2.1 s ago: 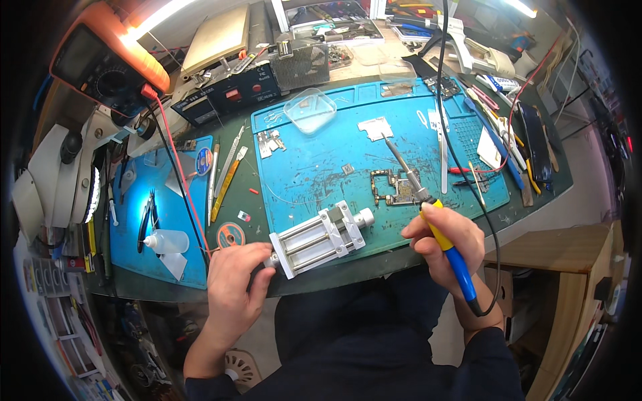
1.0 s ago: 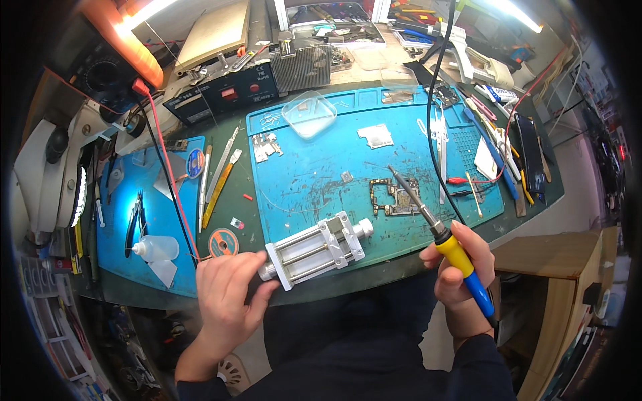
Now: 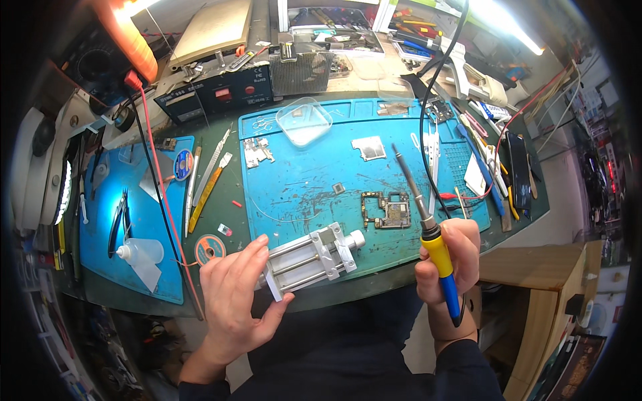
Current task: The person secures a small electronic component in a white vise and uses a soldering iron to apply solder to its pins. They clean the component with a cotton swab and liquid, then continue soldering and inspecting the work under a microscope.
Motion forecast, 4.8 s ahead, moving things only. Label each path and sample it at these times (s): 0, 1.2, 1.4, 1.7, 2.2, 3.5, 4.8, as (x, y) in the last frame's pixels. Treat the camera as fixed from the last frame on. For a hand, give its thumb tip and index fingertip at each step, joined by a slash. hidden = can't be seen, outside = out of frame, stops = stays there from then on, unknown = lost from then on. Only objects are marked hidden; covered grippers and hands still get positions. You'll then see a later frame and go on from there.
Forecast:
yellow and blue soldering iron: (431, 237) (424, 276) (514, 223) hidden hidden hidden hidden
white metal vise: (309, 261) (318, 269) (316, 266) (310, 254) (308, 253) (326, 251) (308, 258)
small dark square chip: (327, 237) (333, 242) (330, 239) (329, 229) (326, 228) (348, 226) (331, 229)
left hand: (286, 295)/(264, 250) (312, 313)/(280, 269) (306, 306)/(275, 265) (290, 288)/(268, 248) (287, 285)/(261, 244) (269, 279)/(259, 265) (266, 283)/(244, 259)
right hand: (404, 271)/(438, 228) (435, 288)/(434, 266) (511, 242)/(521, 203) unknown

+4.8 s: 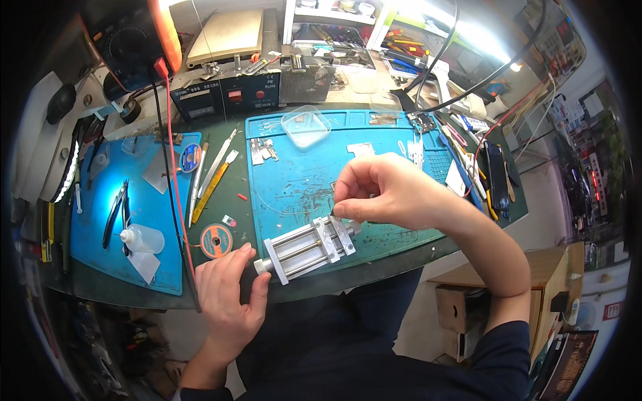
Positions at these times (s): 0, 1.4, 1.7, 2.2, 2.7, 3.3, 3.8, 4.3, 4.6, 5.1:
left hand: (265, 274)/(247, 249) (267, 277)/(256, 259) (265, 278)/(258, 260) (265, 276)/(257, 259) (265, 277)/(254, 259) (262, 279)/(255, 256) (263, 279)/(254, 256) (259, 275)/(249, 250) (263, 271)/(254, 245) (287, 285)/(257, 234)
right hand: (335, 214)/(340, 210) (331, 223)/(333, 219) (331, 224)/(335, 218) (332, 225)/(334, 219) (361, 200)/(361, 197) (347, 252)/(339, 230) (346, 253)/(338, 228) (506, 23)/(485, 2) outside (562, 107)/(542, 84)

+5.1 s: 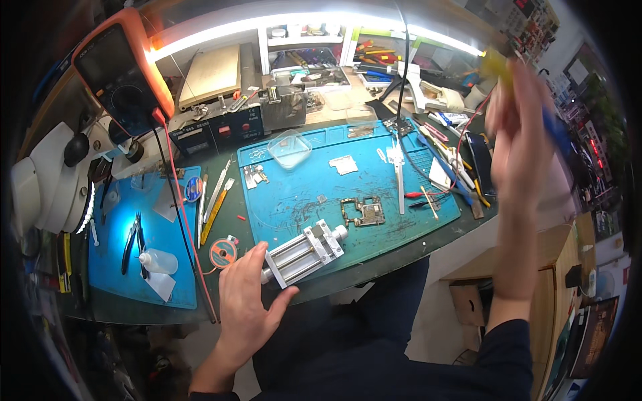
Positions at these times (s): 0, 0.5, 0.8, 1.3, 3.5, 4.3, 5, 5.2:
yellow and blue soldering iron: (497, 68) (401, 235) (401, 237) (393, 242) (385, 238) stops
white metal vise: (304, 254) (311, 256) stops
left hand: (292, 291)/(259, 246) (304, 293)/(271, 248) (314, 300)/(274, 258) (322, 297)/(278, 261) stops
right hand: (520, 82)/(498, 66) (397, 239)/(403, 225) (402, 234)/(405, 230) (395, 241)/(397, 237) (383, 239)/(386, 230) (384, 241)/(387, 235) stops

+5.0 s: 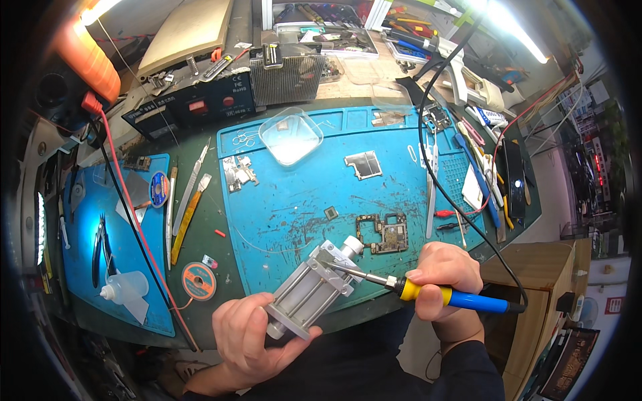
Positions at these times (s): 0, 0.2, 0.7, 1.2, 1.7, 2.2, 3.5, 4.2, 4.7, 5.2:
yellow and blue soldering iron: (407, 289) (408, 289) (413, 289) (409, 292) (416, 285) (405, 285) (401, 278) (515, 223) (576, 226) hidden
white metal vise: (312, 289) (311, 288) (312, 289) (311, 289) (312, 288) (311, 289) (311, 288) (301, 277) (307, 271) (300, 279)
left hand: (316, 332)/(262, 302) (316, 331)/(261, 303) (315, 331)/(261, 300) (315, 331)/(261, 301) (315, 332)/(261, 301) (315, 332)/(261, 302) (310, 326)/(261, 301) (275, 301)/(221, 269) (275, 293)/(215, 250) (288, 307)/(211, 271)
right hand: (407, 286)/(412, 278) (409, 286)/(413, 279) (413, 284)/(416, 279) (410, 286)/(413, 280) (415, 281)/(419, 272) (404, 285)/(411, 272) (401, 275)/(406, 265) (540, 219)/(520, 216) (592, 241)/(578, 206) unknown

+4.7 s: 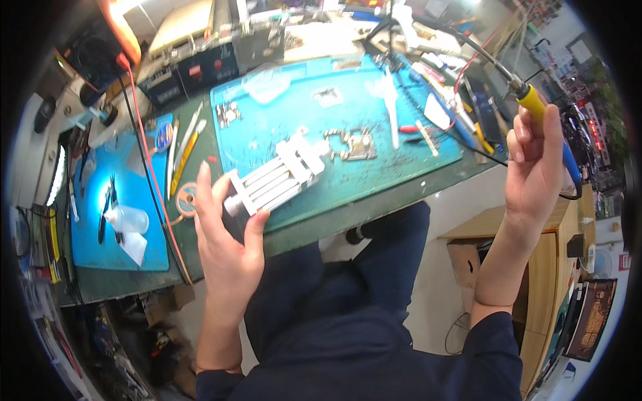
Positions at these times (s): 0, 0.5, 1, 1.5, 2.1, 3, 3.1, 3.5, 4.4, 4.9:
left hand: (257, 216)/(202, 170) (269, 227)/(197, 187) (275, 239)/(217, 201) (271, 249)/(244, 225) (226, 290)/(212, 289) (217, 256)/(188, 230) (243, 241)/(206, 206) (267, 222)/(231, 170) (268, 222)/(224, 171) (263, 222)/(220, 171)

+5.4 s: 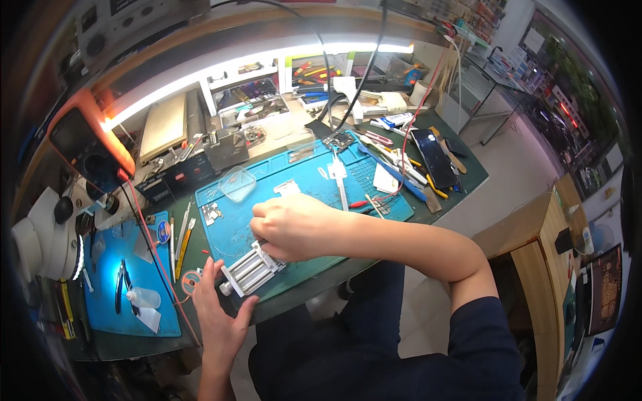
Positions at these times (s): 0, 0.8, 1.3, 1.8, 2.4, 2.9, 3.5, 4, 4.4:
small dark square chip: hidden hidden (408, 199) (359, 239) (236, 297) (172, 377) (154, 347) (168, 355) (147, 304)
folded white cleaning cloth: (385, 179) (377, 179) (361, 175) (174, 354) (114, 279) (102, 293) stops
black cutting pliers: (122, 282) (122, 282) (122, 282) (122, 282) (122, 282) (105, 295) (73, 266) stops
left hand: (251, 299)/(209, 259) (372, 183)/(351, 174) (355, 167)/(340, 171) (150, 353)/(149, 338) (128, 298)/(118, 292) (97, 299)/(99, 294) (175, 370)/(169, 364) (238, 347)/(228, 333) (181, 345)/(166, 338)
right hand: (266, 245)/(270, 235) (402, 212)/(405, 207) (407, 202)/(408, 197) (365, 235)/(372, 231) (248, 296)/(245, 297) (184, 370)/(178, 374) (170, 344)/(168, 341) (190, 350)/(185, 347) (159, 301)/(160, 294)

